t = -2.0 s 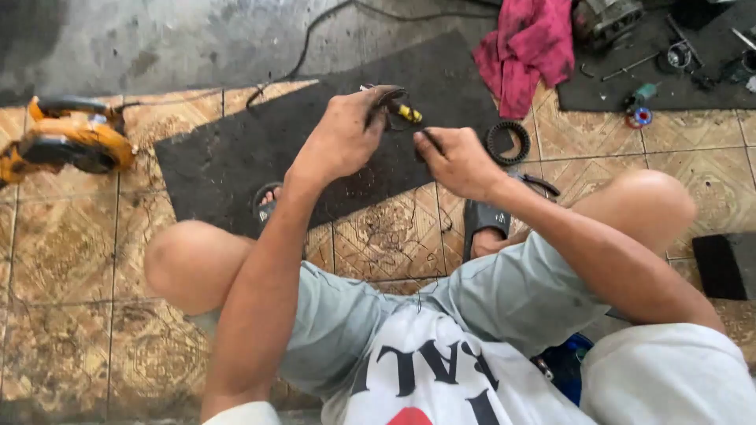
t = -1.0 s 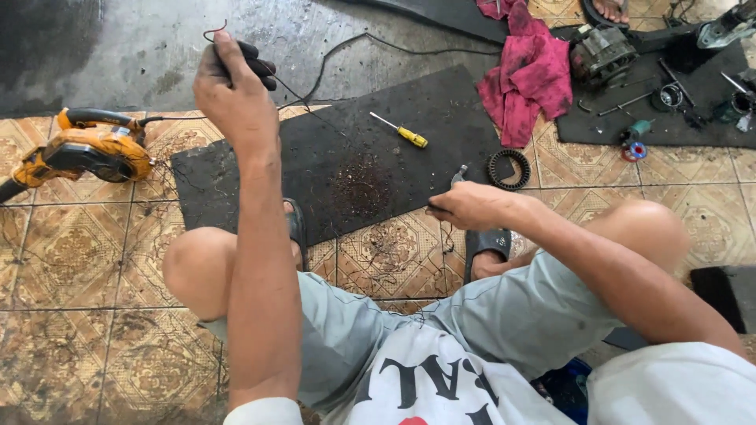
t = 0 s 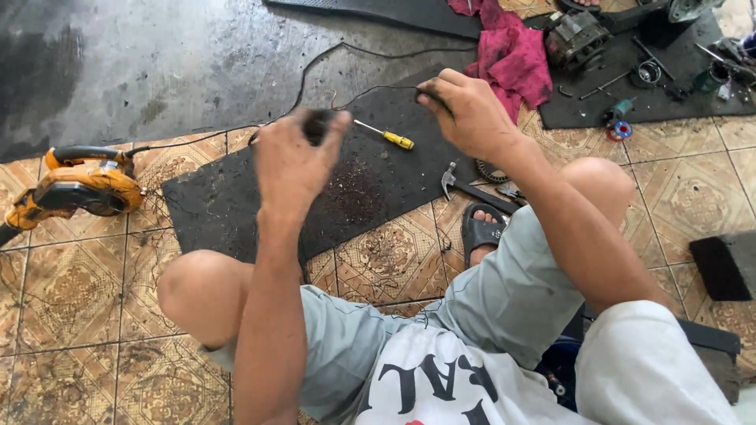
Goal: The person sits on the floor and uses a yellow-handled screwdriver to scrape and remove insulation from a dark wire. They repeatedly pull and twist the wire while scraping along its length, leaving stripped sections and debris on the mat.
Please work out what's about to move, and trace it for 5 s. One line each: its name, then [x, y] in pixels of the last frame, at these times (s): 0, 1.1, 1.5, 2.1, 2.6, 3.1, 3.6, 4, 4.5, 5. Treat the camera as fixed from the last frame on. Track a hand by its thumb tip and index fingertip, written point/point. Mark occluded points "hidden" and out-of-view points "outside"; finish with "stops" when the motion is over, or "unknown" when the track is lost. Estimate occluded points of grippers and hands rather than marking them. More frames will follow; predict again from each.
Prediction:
thin dark copper wire: [372, 89] [385, 68] [388, 83] [394, 120] [370, 150] [354, 159] [334, 153] [391, 127] [397, 129] [400, 115]
left hand: [349, 114]/[334, 124] [355, 107]/[366, 93] [377, 111]/[362, 149] [380, 115]/[386, 111] [305, 98]/[369, 130] [275, 88]/[339, 127] [230, 81]/[286, 107] [404, 122]/[391, 84] [384, 120]/[374, 138] [400, 122]/[402, 144]
right hand: [421, 98]/[418, 90] [432, 85]/[427, 90] [412, 97]/[415, 114] [403, 119]/[395, 131] [363, 186]/[380, 181] [369, 184]/[385, 178] [374, 177]/[374, 159] [404, 147]/[403, 146] [415, 140]/[415, 136] [411, 110]/[414, 113]

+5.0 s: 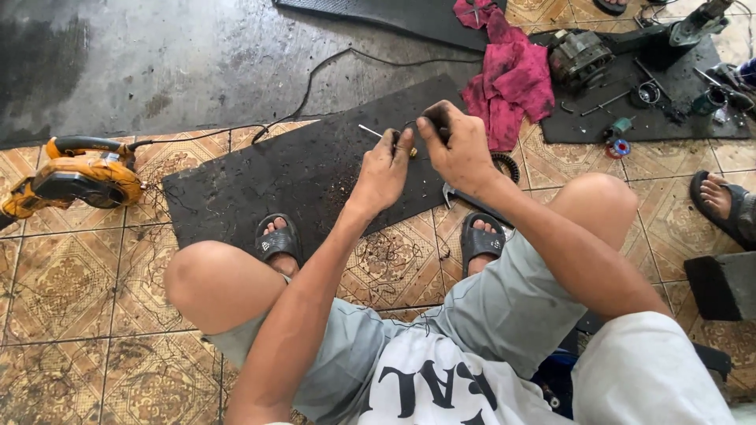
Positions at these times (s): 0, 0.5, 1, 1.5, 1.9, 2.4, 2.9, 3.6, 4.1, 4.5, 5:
thin dark copper wire: [409, 123] [405, 116] [409, 109] [401, 127] [394, 140] [360, 145] [332, 148] [347, 158] [369, 99] [301, 81] [341, 106]
left hand: [409, 129]/[409, 152] [394, 118]/[392, 132] [391, 114]/[400, 122] [374, 110]/[396, 121] [372, 96]/[374, 95] [338, 78]/[351, 111] [266, 61]/[292, 102] [289, 82]/[313, 125] [347, 91]/[390, 91] [297, 74]/[310, 102] [323, 84]/[349, 88]
right hand: [421, 118]/[423, 121] [413, 125]/[413, 142] [424, 116]/[421, 138] [419, 121]/[417, 155] [386, 149]/[396, 184] [389, 156]/[372, 148] [388, 152]/[386, 183] [366, 180]/[372, 181] [390, 142]/[393, 152] [376, 174]/[372, 193] [394, 163]/[423, 174]

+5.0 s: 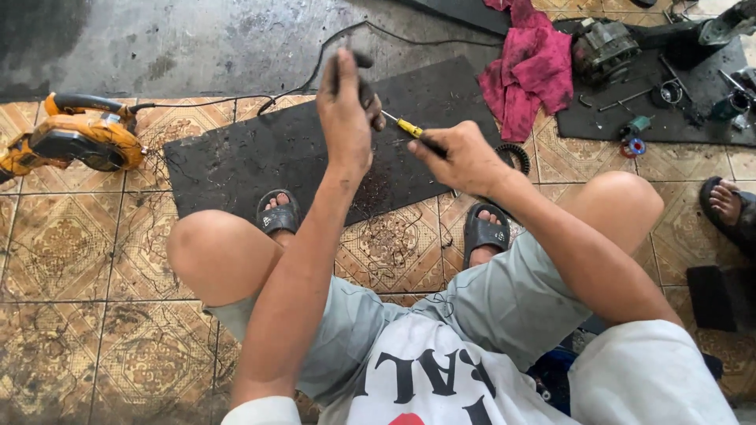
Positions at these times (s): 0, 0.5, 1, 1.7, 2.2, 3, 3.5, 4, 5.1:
thin dark copper wire: [360, 83] [383, 61] [407, 120] [402, 114] [414, 101] [389, 142] [362, 128] [321, 128] [387, 140]
left hand: [345, 57]/[371, 64] [369, 69]/[412, 92] [396, 79]/[399, 119] [404, 104]/[391, 147] [378, 63]/[418, 74] [312, 73]/[363, 98] [235, 82]/[304, 87] [172, 53]/[256, 79] [343, 50]/[377, 116]
right hand: [410, 147]/[440, 162] [407, 136]/[425, 156] [428, 142]/[443, 139] [408, 153]/[418, 96] [415, 131]/[421, 97] [392, 143]/[412, 139] [393, 151]/[381, 122] [376, 173]/[408, 184] [386, 155]/[399, 172]

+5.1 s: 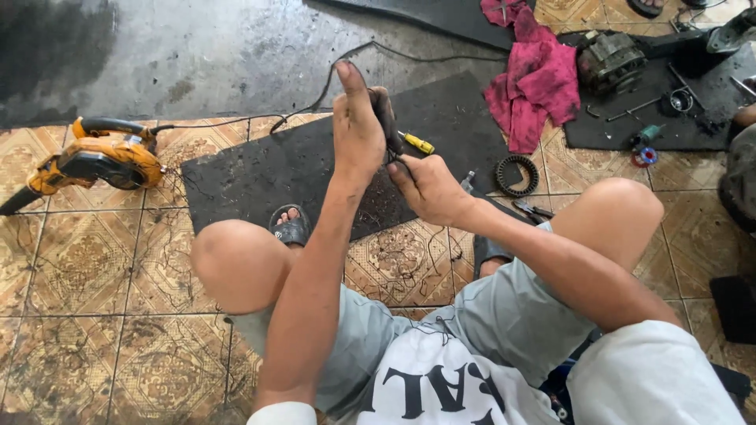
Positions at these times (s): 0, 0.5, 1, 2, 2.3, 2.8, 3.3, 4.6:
thin dark copper wire: [391, 153] [393, 154] [425, 127] [385, 87] [382, 85] [366, 68] [437, 124] [449, 136]
left hand: [346, 71]/[380, 131] [351, 97]/[388, 128] [423, 102]/[438, 115] [387, 91]/[392, 102] [365, 78]/[396, 94] [353, 70]/[362, 113] [421, 126]/[413, 163] [437, 138]/[400, 167]
right hand: [391, 168]/[404, 183] [397, 173]/[410, 204] [431, 122]/[427, 149] [442, 157]/[450, 150] [427, 160]/[439, 162] [425, 175]/[421, 175] [460, 133]/[460, 126] [461, 141]/[474, 117]

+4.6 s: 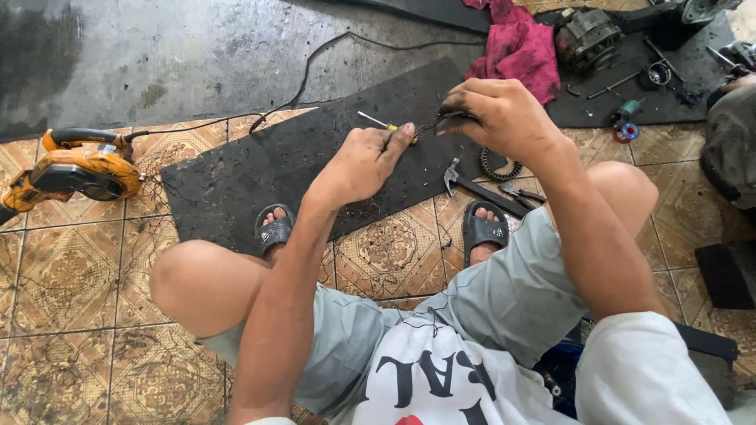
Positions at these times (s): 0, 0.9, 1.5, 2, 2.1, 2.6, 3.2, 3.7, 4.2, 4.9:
thin dark copper wire: [425, 126] [419, 116] [398, 154] [395, 108] [401, 105] [401, 116] [339, 105] [301, 117] [288, 116] [185, 116]
left hand: [412, 130]/[378, 161] [398, 128]/[361, 155] [380, 158]/[371, 146] [384, 91]/[382, 148] [392, 97]/[386, 148] [392, 96]/[413, 106] [302, 67]/[337, 100] [217, 67]/[265, 72] [187, 79]/[228, 74] [69, 120]/[110, 110]
right hand: [438, 130]/[449, 106] [438, 144]/[435, 81] [421, 154]/[423, 153] [437, 114]/[435, 117] [432, 114]/[432, 117] [404, 130]/[413, 148] [380, 150]/[378, 141] [416, 119]/[376, 124] [357, 186]/[347, 174] [428, 105]/[443, 130]

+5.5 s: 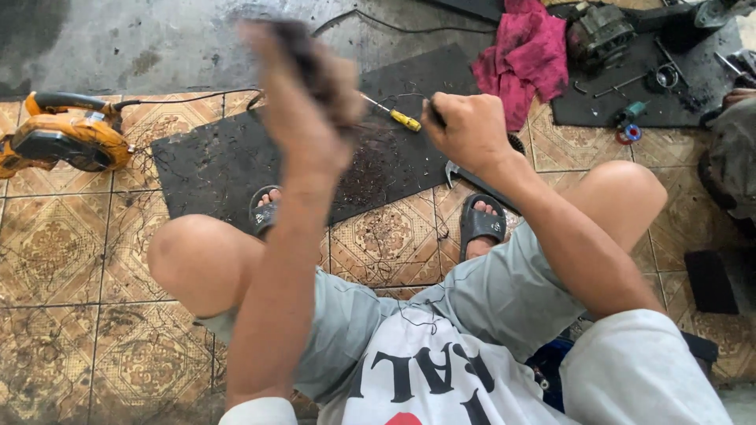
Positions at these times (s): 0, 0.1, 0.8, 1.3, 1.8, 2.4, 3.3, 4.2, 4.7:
thin dark copper wire: [319, 80] [214, 100] [161, 95] [339, 105] [375, 67] [293, 41] [446, 101] [440, 92] [425, 89]
left hand: [258, 36]/[319, 67] [108, 43]/[152, 41] outside/[61, 34] [276, 39]/[315, 84] [390, 62]/[400, 81] [292, 31]/[323, 48] [433, 96]/[425, 136] [432, 103]/[406, 142] [420, 103]/[426, 104]
right hand: [426, 103]/[444, 127] [444, 91]/[456, 118] [456, 148]/[463, 102] [382, 131]/[386, 162] [403, 121]/[389, 126] [407, 169]/[422, 165] [453, 101]/[472, 100] [516, 67]/[522, 83] [490, 69]/[499, 82]

